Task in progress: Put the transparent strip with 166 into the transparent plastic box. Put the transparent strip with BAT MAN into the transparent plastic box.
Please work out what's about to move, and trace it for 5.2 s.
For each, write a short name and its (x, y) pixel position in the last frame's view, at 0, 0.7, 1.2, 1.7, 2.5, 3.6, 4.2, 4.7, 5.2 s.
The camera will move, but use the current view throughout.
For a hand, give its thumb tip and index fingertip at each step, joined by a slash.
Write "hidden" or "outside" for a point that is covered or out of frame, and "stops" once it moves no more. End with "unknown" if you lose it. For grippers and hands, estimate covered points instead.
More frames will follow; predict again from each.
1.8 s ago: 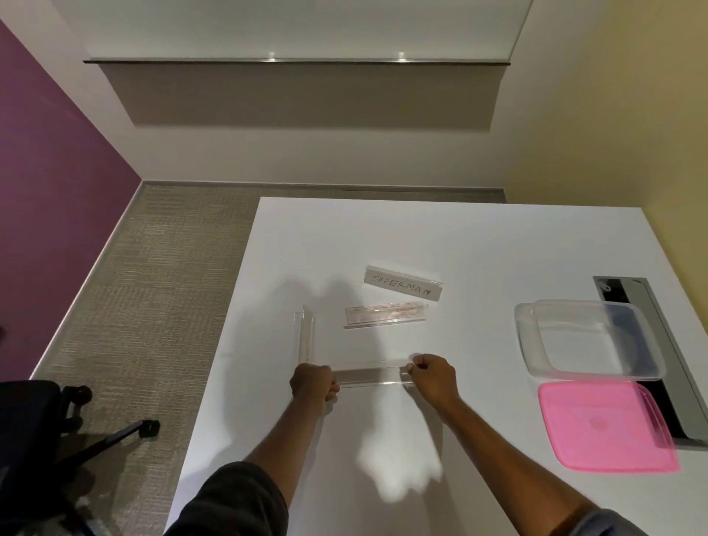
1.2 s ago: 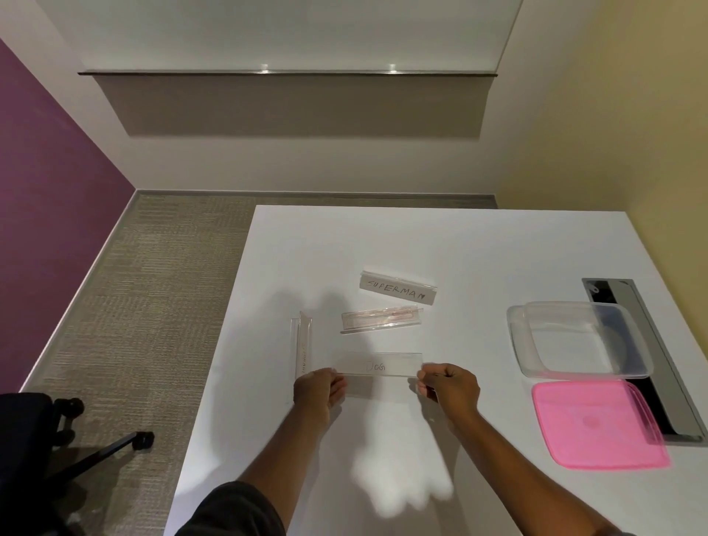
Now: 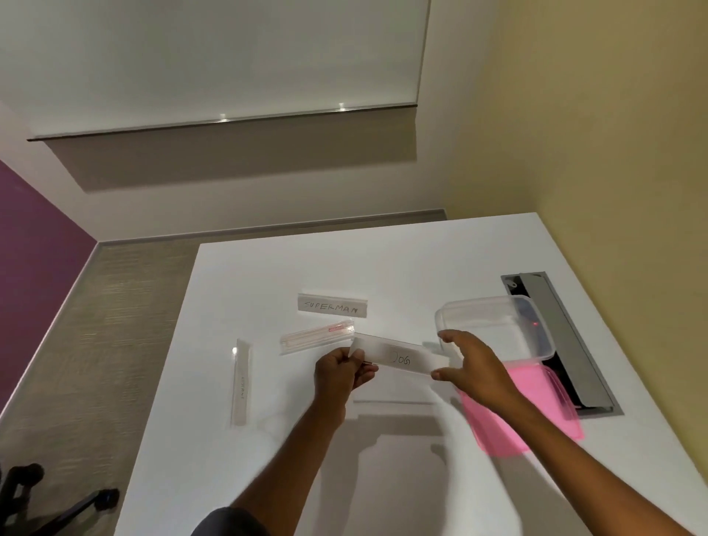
transparent strip labeled 166: (399, 355) (473, 330) (495, 322) (486, 325) stops
transparent strip labeled BAT MAN: (317, 336) (317, 336) (317, 336) (317, 336) (317, 336) (317, 336) (317, 336) (319, 336) (333, 331)
left hand: (361, 353)/(367, 357) (448, 331)/(421, 298) (466, 331)/(466, 311) (455, 326)/(458, 321) (453, 325)/(460, 322) (326, 333)/(327, 328) (280, 359)/(274, 355) (275, 353)/(280, 344) (288, 346)/(288, 341)
right hand: (434, 379)/(441, 339) (517, 349)/(504, 321) (526, 328)/(513, 306) (517, 319)/(508, 315) (516, 323)/(507, 322) (400, 333)/(406, 318) (346, 340)/(356, 334) (348, 334)/(348, 327) (381, 331)/(372, 315)

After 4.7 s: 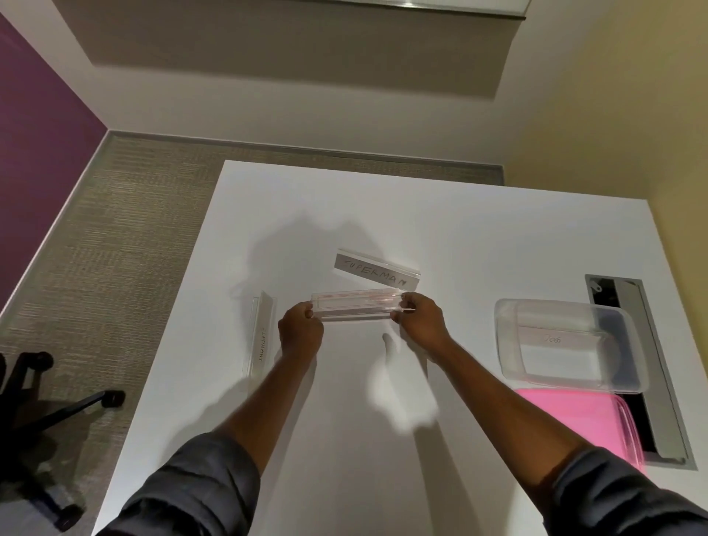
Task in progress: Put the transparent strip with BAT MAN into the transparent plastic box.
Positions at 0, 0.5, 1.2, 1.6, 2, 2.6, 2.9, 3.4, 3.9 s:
transparent strip labeled BAT MAN: (357, 305) (377, 306) (417, 303) (424, 315) (435, 330) (516, 356) (556, 366) (595, 361) (572, 362)
left hand: (307, 319)/(313, 308) (325, 318)/(325, 309) (367, 311)/(362, 299) (372, 310)/(369, 301) (385, 316)/(386, 305) (483, 342)/(471, 328) (526, 387)/(523, 347) (567, 371)/(562, 346) (542, 371)/(541, 343)
right hand: (397, 316)/(398, 306) (442, 323)/(436, 302) (479, 311)/(477, 300) (487, 311)/(486, 301) (480, 363)/(484, 313) (557, 404)/(552, 351) (605, 410)/(599, 358) (639, 391)/(625, 345) (618, 376)/(606, 351)

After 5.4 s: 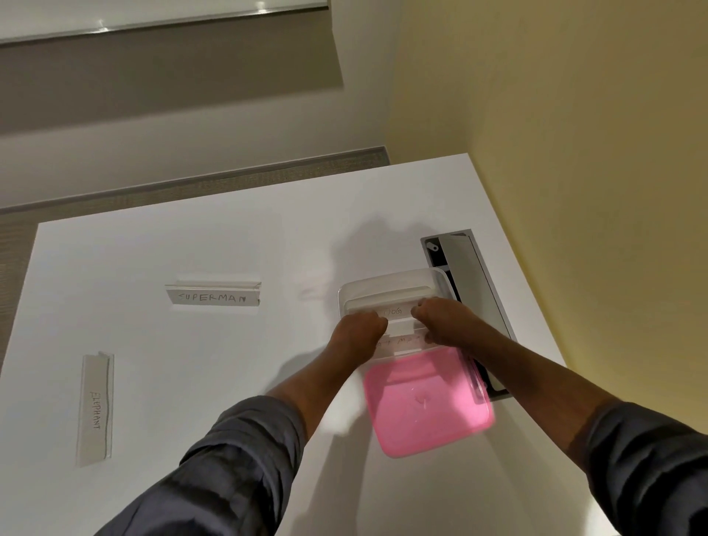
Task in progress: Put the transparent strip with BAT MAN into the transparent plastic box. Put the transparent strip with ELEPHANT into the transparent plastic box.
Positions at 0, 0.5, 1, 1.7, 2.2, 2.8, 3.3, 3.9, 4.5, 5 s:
transparent strip labeled ELEPHANT: (95, 408) (95, 408) (95, 408) (89, 403) (102, 396) (112, 357) (155, 352) (245, 363) (348, 328) (390, 311)
left hand: (368, 333)/(372, 327) (316, 352)/(323, 346) (186, 408)/(194, 400) (64, 434)/(56, 432) (70, 425)/(72, 421) (104, 393)/(107, 386) (82, 367)/(80, 352) (177, 411)/(192, 370) (296, 358)/(305, 323) (332, 309)/(349, 304)
right hand: (432, 334)/(423, 318) (373, 327)/(377, 321) (217, 394)/(220, 386) (115, 452)/(124, 448) (100, 438)/(116, 421) (93, 417)/(119, 395) (176, 402)/(183, 367) (290, 390)/(272, 356) (393, 353)/(376, 312) (432, 315)/(410, 294)

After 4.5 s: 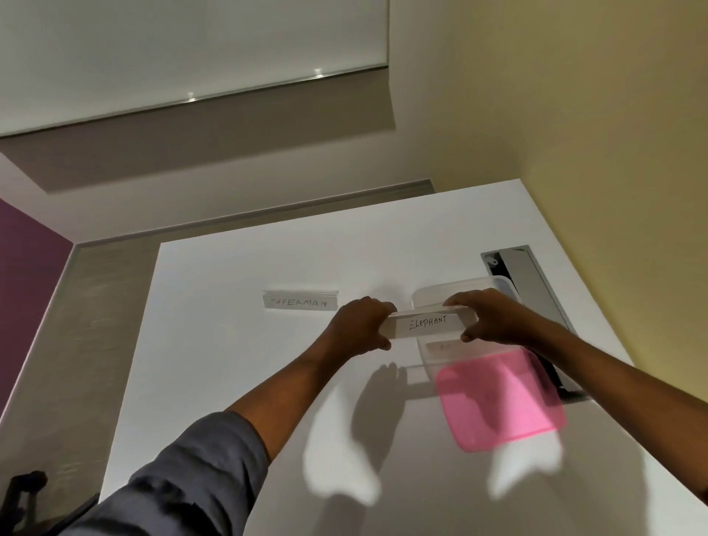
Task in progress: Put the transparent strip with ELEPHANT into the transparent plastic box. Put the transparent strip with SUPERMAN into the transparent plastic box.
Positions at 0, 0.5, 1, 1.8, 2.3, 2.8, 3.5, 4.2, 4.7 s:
transparent strip labeled ELEPHANT: (426, 323) (462, 310) (476, 307) (461, 315) stops
transparent strip labeled SUPERMAN: (301, 300) (301, 300) (301, 300) (301, 300) (301, 300) (301, 300) (301, 300) (299, 300) (319, 308)
left hand: (386, 344)/(391, 316) (412, 306)/(425, 303) (435, 317)/(440, 305) (429, 312)/(434, 313) (429, 312)/(435, 311) (417, 296)/(418, 290) (265, 312)/(260, 306) (258, 310)/(264, 309) (275, 306)/(274, 305)
right hand: (470, 343)/(451, 308) (502, 313)/(479, 295) (515, 306)/(498, 292) (500, 303)/(489, 301) (502, 305)/(491, 300) (465, 300)/(465, 295) (348, 307)/(350, 297) (331, 304)/(338, 301) (357, 297)/(357, 290)

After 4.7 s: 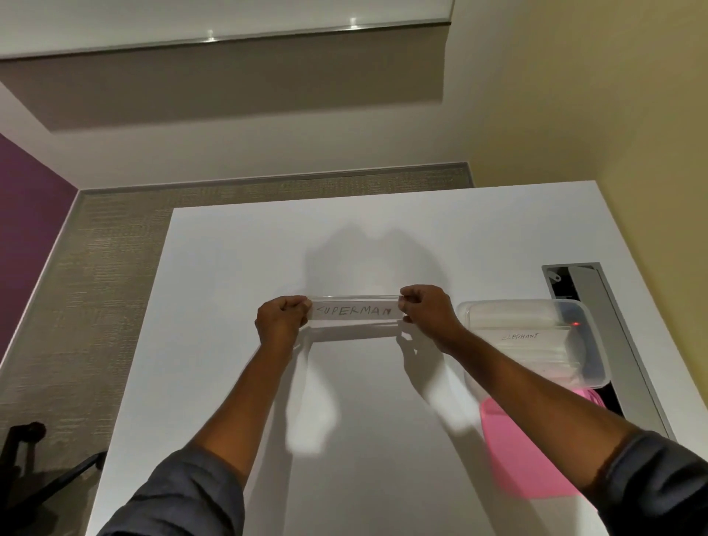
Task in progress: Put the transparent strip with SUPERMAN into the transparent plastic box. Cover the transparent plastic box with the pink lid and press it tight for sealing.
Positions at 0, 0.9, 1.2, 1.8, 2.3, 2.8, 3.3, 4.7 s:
transparent strip labeled SUPERMAN: (354, 309) (485, 335) (526, 341) (550, 351) (542, 352) (530, 363) (528, 370) (533, 372)
left hand: (306, 305)/(305, 303) (424, 320)/(434, 323) (462, 325)/(469, 328) (500, 370)/(504, 326) (499, 362)/(501, 339) (480, 371)/(489, 347) (481, 361)/(490, 347) (497, 469)/(497, 458)
right hand: (404, 306)/(403, 297) (546, 371)/(546, 335) (581, 387)/(578, 339) (614, 378)/(603, 341) (605, 353)/(586, 335) (587, 365)/(565, 341) (586, 355)/(572, 354) (551, 528)/(553, 487)

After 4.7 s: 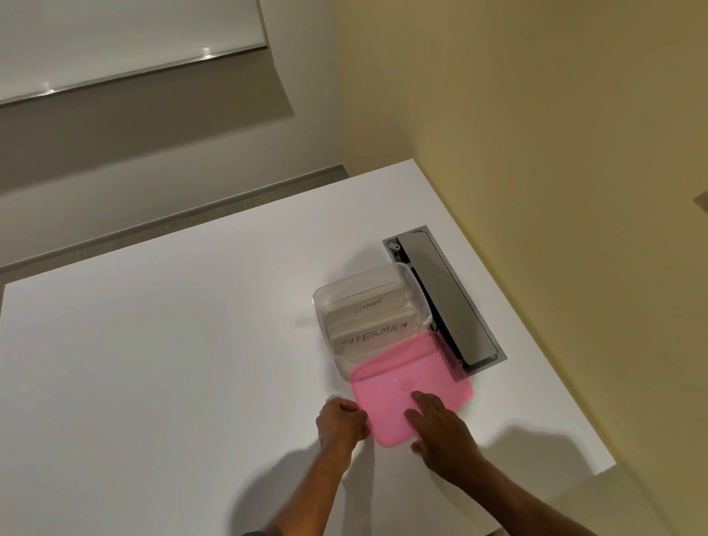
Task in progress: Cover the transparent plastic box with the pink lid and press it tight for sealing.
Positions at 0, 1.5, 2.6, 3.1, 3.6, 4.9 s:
pink plastic lid: (410, 387) (380, 346) (369, 303) stops
left hand: (359, 425)/(359, 416) (330, 376)/(337, 371) (321, 335)/(317, 322) (324, 339)/(317, 326) (329, 342)/(323, 338) (338, 346)/(335, 354)
right hand: (418, 457)/(415, 422) (404, 316)/(412, 282) (418, 292)/(423, 280) (421, 301)/(427, 294) (423, 306)/(427, 308) (416, 310)/(424, 324)

